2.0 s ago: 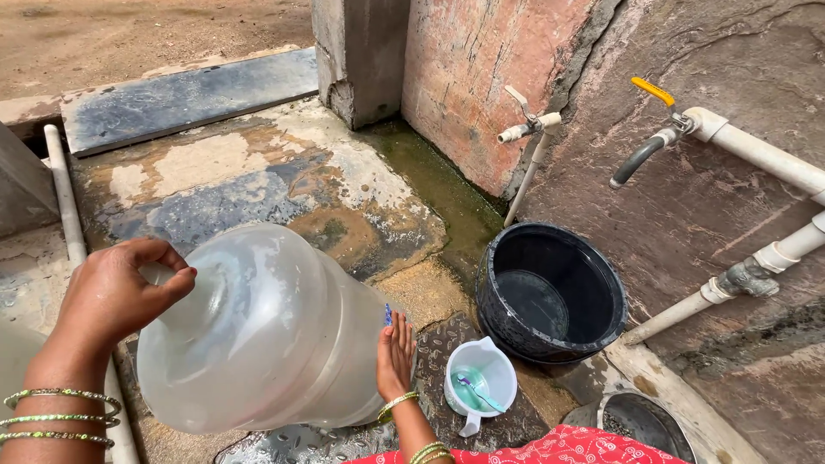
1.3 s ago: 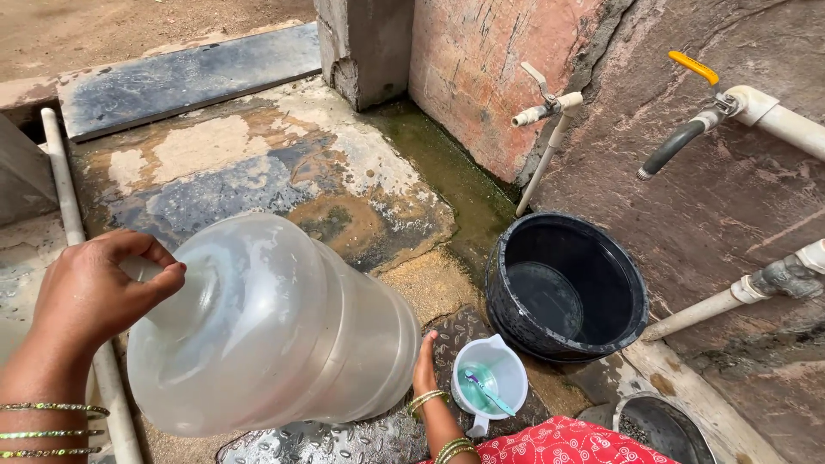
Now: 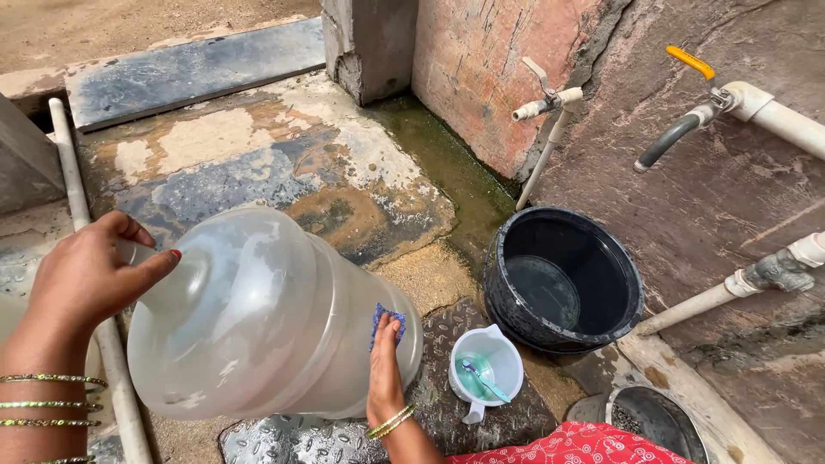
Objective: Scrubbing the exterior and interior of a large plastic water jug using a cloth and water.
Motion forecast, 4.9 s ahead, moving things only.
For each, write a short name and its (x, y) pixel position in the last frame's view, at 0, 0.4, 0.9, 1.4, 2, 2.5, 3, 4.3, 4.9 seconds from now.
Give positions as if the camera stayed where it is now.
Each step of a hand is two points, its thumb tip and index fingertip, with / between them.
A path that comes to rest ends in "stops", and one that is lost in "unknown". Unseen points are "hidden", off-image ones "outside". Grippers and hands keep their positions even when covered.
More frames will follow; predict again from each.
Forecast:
large clear plastic water jug: (271, 318) (261, 321) (264, 315) (271, 311) (269, 312) (257, 329) (249, 326) (250, 341) (244, 342)
blue scrubbing cloth: (387, 325) (397, 325) (399, 316) (379, 331) (401, 394) (420, 354) (373, 333) (308, 280) (295, 288)
left hand: (177, 265)/(136, 247) (172, 268)/(135, 250) (173, 263)/(136, 245) (182, 260)/(146, 241) (188, 251)/(160, 235) (158, 266)/(124, 259) (134, 274)/(100, 271) (151, 271)/(129, 265) (162, 264)/(143, 258)
right hand: (397, 327)/(392, 320) (405, 325)/(404, 314) (390, 333)/(404, 311) (365, 346)/(386, 331) (441, 352)/(402, 365) (438, 340)/(412, 342) (347, 362)/(377, 332) (308, 314)/(315, 276) (285, 329)/(311, 270)

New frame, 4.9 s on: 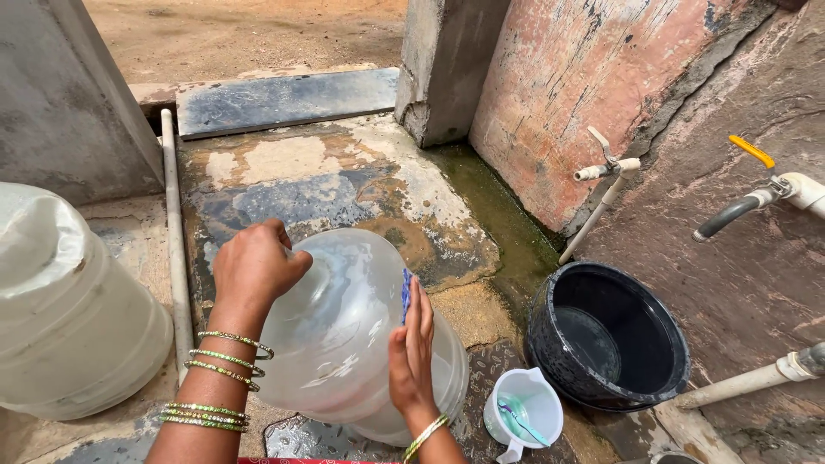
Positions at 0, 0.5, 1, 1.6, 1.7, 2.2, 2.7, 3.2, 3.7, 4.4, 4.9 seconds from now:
large clear plastic water jug: (348, 335) (369, 334) (390, 338) (392, 338) (396, 338) (394, 329) (392, 331) (386, 320) (378, 318) (371, 313) (363, 307)
blue scrubbing cloth: (406, 294) (354, 360) (312, 383) (362, 297) (371, 282) (365, 322) (406, 377) (434, 293) (437, 286) (397, 361) (459, 324)
left hand: (297, 257)/(281, 249) (310, 253)/(295, 248) (335, 256)/(305, 251) (350, 242)/(325, 244) (347, 240)/(326, 244) (351, 240)/(336, 238) (352, 245)/(335, 237) (334, 242)/(311, 234) (331, 243)/(307, 235) (319, 236)/(295, 232) (303, 237)/(278, 233)
right hand: (404, 326)/(412, 281) (312, 411)/(339, 347) (296, 410)/(304, 377) (358, 286)/(352, 249) (336, 344)/(342, 289) (313, 377)/(329, 322) (394, 393)/(420, 362) (408, 337)/(431, 289) (436, 318)/(438, 276) (341, 414)/(395, 361) (448, 317)/(460, 318)

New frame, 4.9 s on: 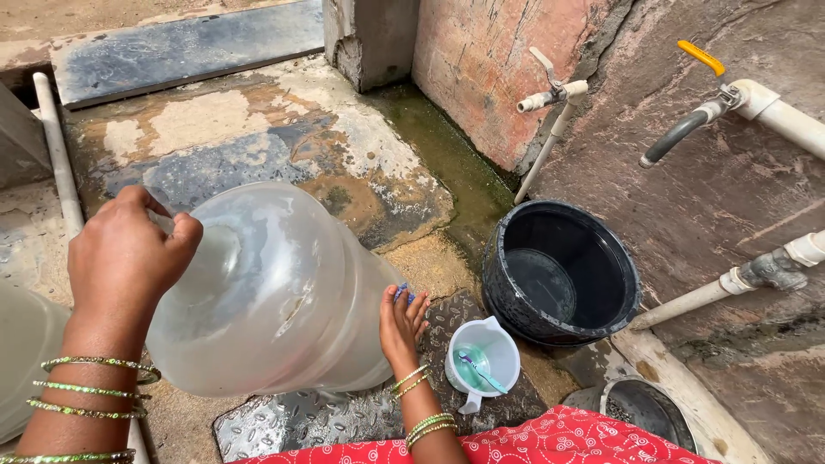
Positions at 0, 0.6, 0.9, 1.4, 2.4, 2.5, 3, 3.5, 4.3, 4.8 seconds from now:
large clear plastic water jug: (277, 294) (271, 293) (267, 298) (257, 297) (264, 311) (266, 315) (265, 304) (265, 301) (253, 323) (257, 338)
blue scrubbing cloth: (402, 295) (399, 315) (366, 303) (391, 381) (514, 274) (508, 281) (516, 283) (509, 308) (516, 304) (490, 325)
left hand: (184, 221)/(151, 219) (165, 226)/(139, 227) (167, 231)/(141, 223) (126, 223)/(112, 229) (153, 239)/(129, 238) (156, 244)/(132, 240) (165, 259)/(120, 240) (159, 257)/(119, 248) (115, 278)/(45, 288) (132, 291)/(68, 281)
right hand: (387, 291)/(405, 288) (386, 326)/(406, 311) (358, 331)/(375, 295) (425, 333)/(393, 338) (512, 259)/(505, 266) (506, 267)/(506, 269) (517, 287)/(521, 279) (512, 308)/(518, 305) (519, 308)/(525, 304) (510, 327)/(500, 316)

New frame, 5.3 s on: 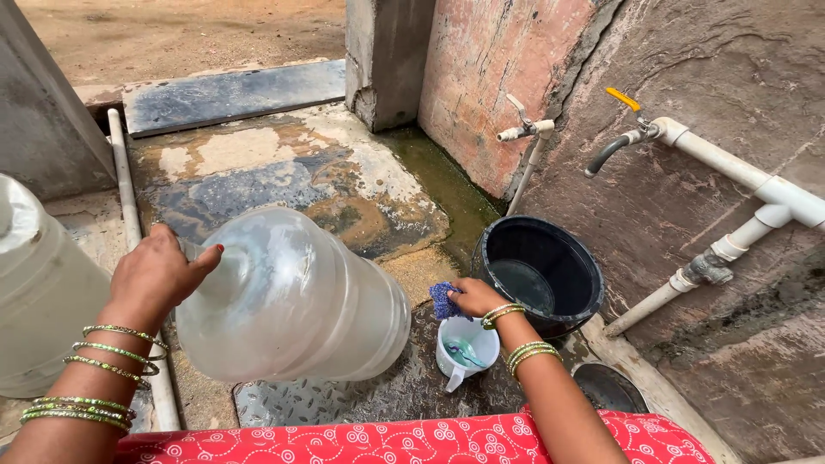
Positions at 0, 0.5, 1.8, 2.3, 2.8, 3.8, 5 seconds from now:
large clear plastic water jug: (290, 299) (311, 294) (285, 309) (259, 324) (262, 325) (292, 295) (290, 279)
blue scrubbing cloth: (445, 300) (374, 257) (422, 313) (393, 296) (386, 294) (371, 289) (328, 242)
left hand: (218, 253)/(167, 248) (233, 246)/(185, 242) (174, 253)/(147, 253) (140, 261)/(106, 270) (139, 258)/(100, 270) (223, 251)/(195, 243) (235, 244)/(211, 229)
right hand: (449, 293)/(450, 287) (380, 264)/(384, 261) (436, 299)/(418, 313) (391, 287)/(391, 297) (428, 307)/(383, 333) (390, 277)/(370, 280) (333, 268)/(334, 232)

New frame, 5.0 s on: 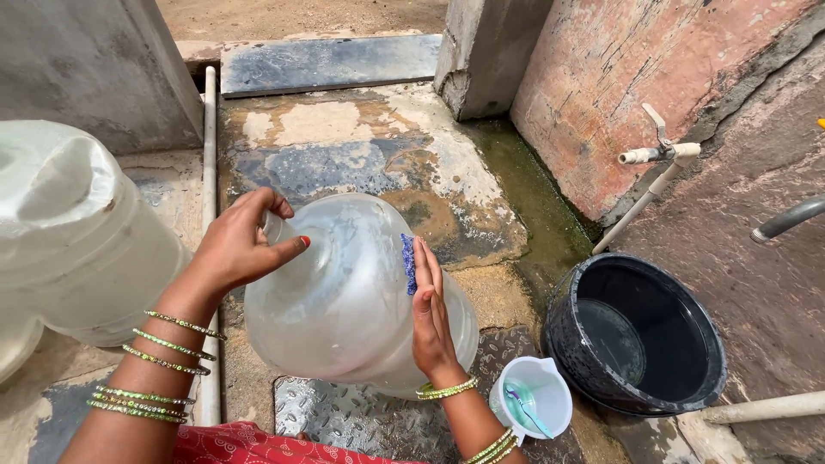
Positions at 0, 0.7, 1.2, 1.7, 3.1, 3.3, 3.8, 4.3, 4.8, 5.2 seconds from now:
large clear plastic water jug: (356, 294) (352, 289) (352, 288) (351, 293) (349, 299) (347, 295) (347, 305) (340, 281) (338, 287) (346, 293)
blue scrubbing cloth: (409, 263) (344, 266) (381, 229) (404, 269) (452, 301) (424, 291) (470, 372) (429, 290) (454, 343) (468, 354)
left hand: (302, 244)/(278, 222) (301, 242)/(275, 227) (294, 244)/(271, 228) (285, 250)/(262, 235) (266, 263)/(240, 246) (264, 263)/(242, 243) (262, 263)/(238, 246) (289, 245)/(255, 222) (281, 245)/(250, 223) (281, 239)/(251, 227)
right hand: (413, 304)/(416, 248) (316, 318)/(322, 271) (375, 258)/(375, 225) (377, 316)/(405, 259) (446, 314)/(458, 298) (417, 321)/(438, 282) (505, 334)/(461, 345) (431, 304)/(437, 297) (468, 327)/(462, 327) (486, 326)/(457, 332)

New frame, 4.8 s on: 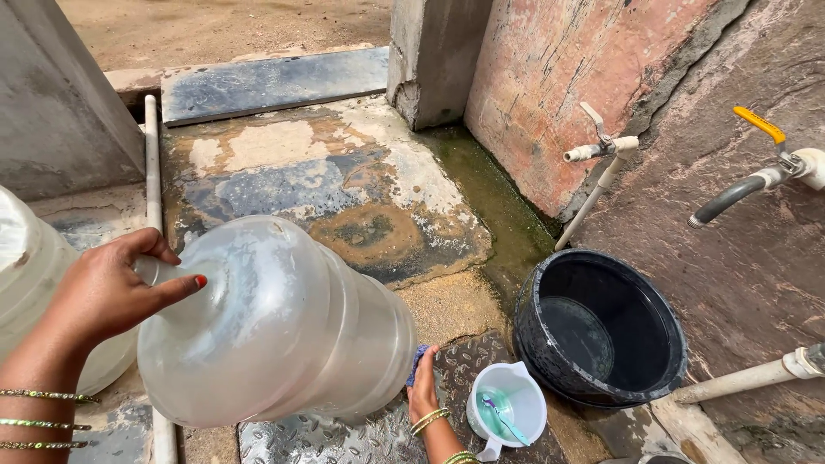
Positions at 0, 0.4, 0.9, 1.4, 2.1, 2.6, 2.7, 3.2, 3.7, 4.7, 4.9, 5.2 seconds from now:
large clear plastic water jug: (273, 325) (281, 332) (294, 339) (285, 337) (288, 337) (283, 329) (279, 328) (279, 330) (282, 328) (290, 336) (285, 338) (287, 349)
blue scrubbing cloth: (416, 363) (434, 372) (401, 310) (439, 336) (448, 349) (407, 328) (434, 345) (413, 333) (366, 342) (333, 364) (302, 402) (348, 314)
left hand: (202, 288)/(167, 268) (200, 283)/(166, 272) (217, 280)/(177, 264) (198, 281)/(164, 265) (205, 286)/(161, 277) (186, 278)/(141, 269) (179, 276)/(135, 270) (188, 284)/(142, 276) (185, 283)/(139, 277) (194, 282)/(158, 275) (200, 285)/(169, 271) (224, 283)/(193, 271)
right hand: (428, 346)/(425, 345) (448, 341)/(422, 350) (410, 320)/(412, 304) (425, 334)/(436, 326) (441, 345)/(445, 342) (382, 346)/(418, 333) (414, 342)/(444, 344) (406, 342)/(418, 342) (355, 367)/(379, 334) (296, 442)/(335, 359) (288, 441)/(301, 392) (320, 382)/(355, 308)

